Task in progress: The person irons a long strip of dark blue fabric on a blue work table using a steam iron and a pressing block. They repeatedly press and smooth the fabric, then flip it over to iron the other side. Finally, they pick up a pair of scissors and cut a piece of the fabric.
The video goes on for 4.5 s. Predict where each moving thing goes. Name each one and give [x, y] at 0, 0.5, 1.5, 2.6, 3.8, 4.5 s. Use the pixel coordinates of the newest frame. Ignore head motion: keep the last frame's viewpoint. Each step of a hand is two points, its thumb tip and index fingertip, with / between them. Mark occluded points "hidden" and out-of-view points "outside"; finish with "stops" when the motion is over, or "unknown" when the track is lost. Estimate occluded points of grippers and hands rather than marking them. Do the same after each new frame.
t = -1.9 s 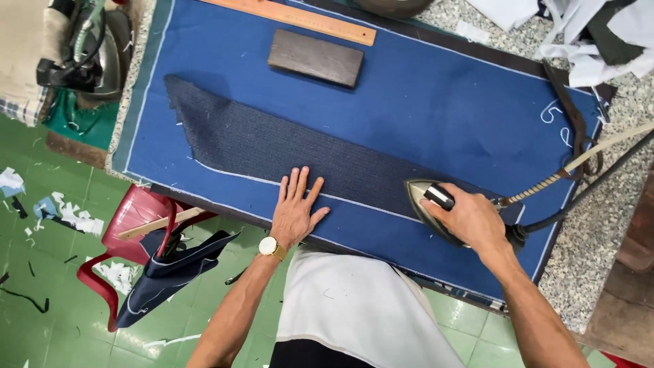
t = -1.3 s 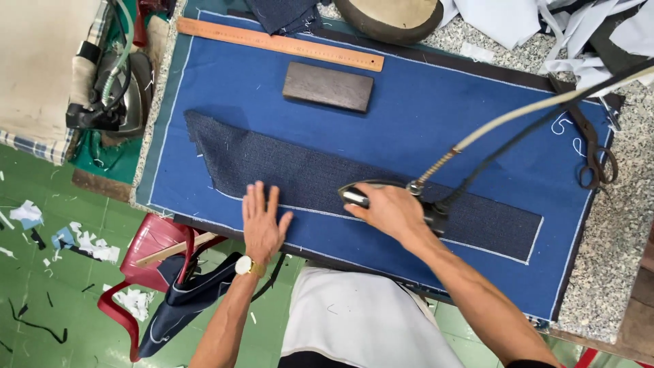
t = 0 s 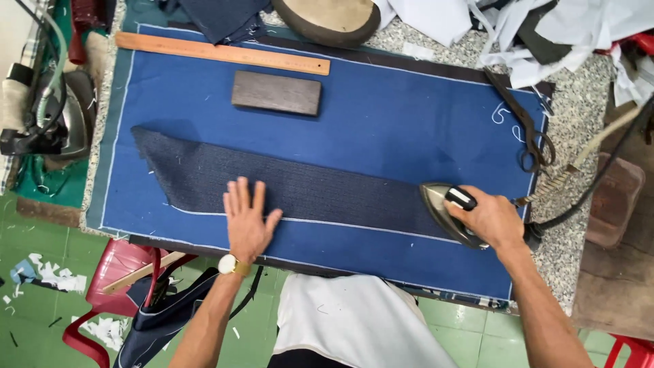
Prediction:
steam iron with black handle and hose: [472, 217] [353, 178] [319, 166] [275, 158] [311, 158] [397, 183]
dark rectangular pressing block: [277, 94] [277, 94] [277, 94] [277, 94] [279, 91] [289, 166]
left hand: [282, 209]/[261, 183] [302, 240]/[297, 209] [298, 241]/[293, 208] [248, 232]/[237, 200] [268, 119]/[269, 74] [276, 185]/[290, 148]
right hand: [447, 207]/[456, 191] [321, 180]/[323, 164] [284, 172]/[297, 162] [235, 165]/[242, 151] [267, 161]/[284, 163] [356, 187]/[370, 187]

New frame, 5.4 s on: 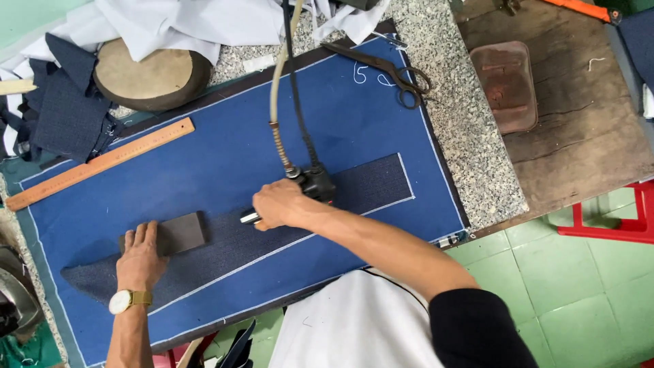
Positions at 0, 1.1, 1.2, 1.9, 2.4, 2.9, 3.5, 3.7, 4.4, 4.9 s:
steam iron with black handle and hose: [289, 199] [408, 157] [406, 155] [351, 170] [279, 199] [324, 186] [410, 160] [429, 151] [456, 144] [547, 121]
dark rectangular pressing block: [166, 236] [294, 189] [295, 188] [247, 205] [192, 225] [193, 227] [267, 202] [311, 183] [342, 172] [369, 166]
left hand: [165, 260]/[154, 223] [292, 210]/[287, 172] [292, 210]/[287, 172] [243, 230]/[235, 191] [195, 250]/[180, 212] [195, 249]/[180, 213] [271, 226]/[258, 190] [313, 206]/[305, 169] [345, 194]/[339, 157] [368, 172]/[369, 146]
right hand: [258, 225]/[269, 213] [372, 171]/[384, 169] [371, 176]/[385, 169] [314, 200]/[327, 191] [241, 234]/[267, 214] [292, 213]/[306, 203] [379, 178]/[388, 171] [394, 167]/[407, 166] [424, 157]/[432, 154] [508, 107]/[526, 114]

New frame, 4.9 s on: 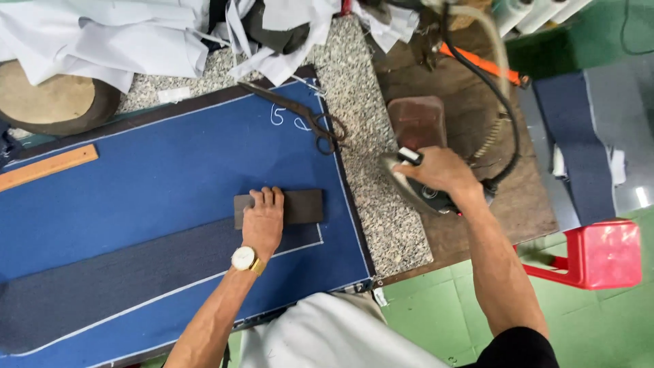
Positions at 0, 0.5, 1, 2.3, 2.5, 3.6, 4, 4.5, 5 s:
steam iron with black handle and hose: [434, 184] [439, 137] stops
dark rectangular pressing block: [279, 208] [280, 208] [283, 200] [220, 165] stops
long folded dark blue fabric strip: [148, 271] [148, 271] [148, 271] [181, 299] [296, 302] outside outside hidden hidden
left hand: [272, 216]/[274, 190] [271, 209]/[273, 190] [275, 226]/[276, 190] [139, 319]/[154, 306] [163, 285]/[176, 265] outside [529, 252]/[529, 249] [327, 366]/[325, 360] outside
right hand: [395, 169]/[417, 175] [416, 104]/[439, 124] [377, 189]/[376, 180] [360, 301]/[364, 298] outside outside [572, 300]/[562, 284] [383, 320]/[381, 311] outside

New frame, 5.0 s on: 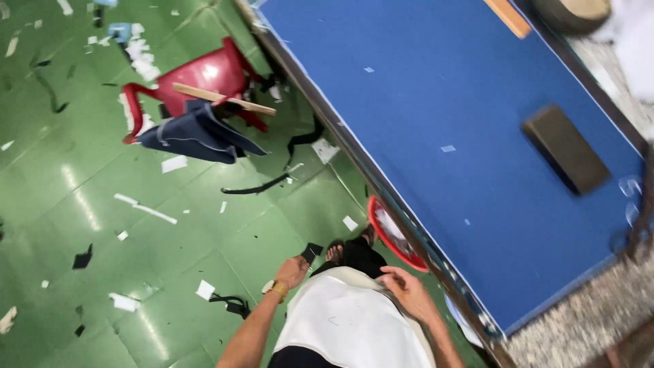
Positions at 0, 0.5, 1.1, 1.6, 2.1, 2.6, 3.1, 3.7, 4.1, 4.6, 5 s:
dark rectangular pressing block: [565, 149] [565, 149] [565, 149] [565, 149] [607, 143] [651, 153] stops
wide dark blue fabric panel: [199, 136] [199, 136] [200, 130] [219, 85] outside [413, 113] [415, 104] [447, 84] outside [459, 63] [415, 65]
left hand: [309, 264]/[307, 265] [234, 173]/[241, 180] [205, 135]/[206, 135] unknown
right hand: [386, 278]/[380, 272] [383, 177]/[378, 176] [372, 149]/[369, 151] [487, 164]/[499, 160] [556, 125]/[587, 118] [542, 164]/[562, 150] [495, 138]/[495, 114] [609, 133]/[618, 108] outside [508, 214]/[530, 184] [453, 222]/[476, 199]

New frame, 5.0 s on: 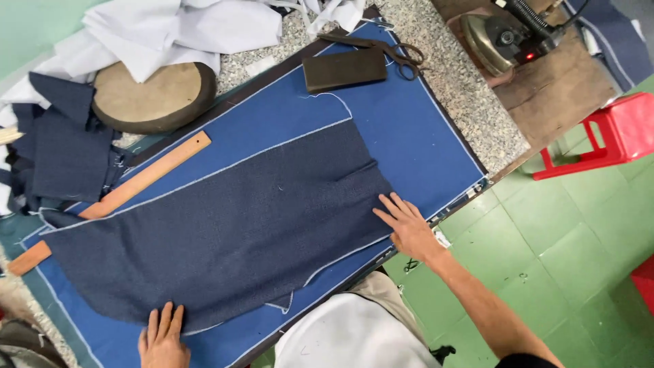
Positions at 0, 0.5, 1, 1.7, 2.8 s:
wide dark blue fabric panel: [225, 235] [237, 233] [258, 224] [255, 234] [246, 231]
large black tailor's scissors: [383, 49] [383, 49] [382, 45] [453, 71] [407, 133]
left hand: [173, 339]/[179, 304] [311, 243]/[295, 225] [310, 312]/[294, 313] [290, 307]/[290, 313] [304, 329]/[300, 330]
right hand: [395, 230]/[374, 209] [431, 147]/[424, 133] [418, 70]/[404, 58] [464, 104]/[465, 90] [427, 151]/[413, 142]

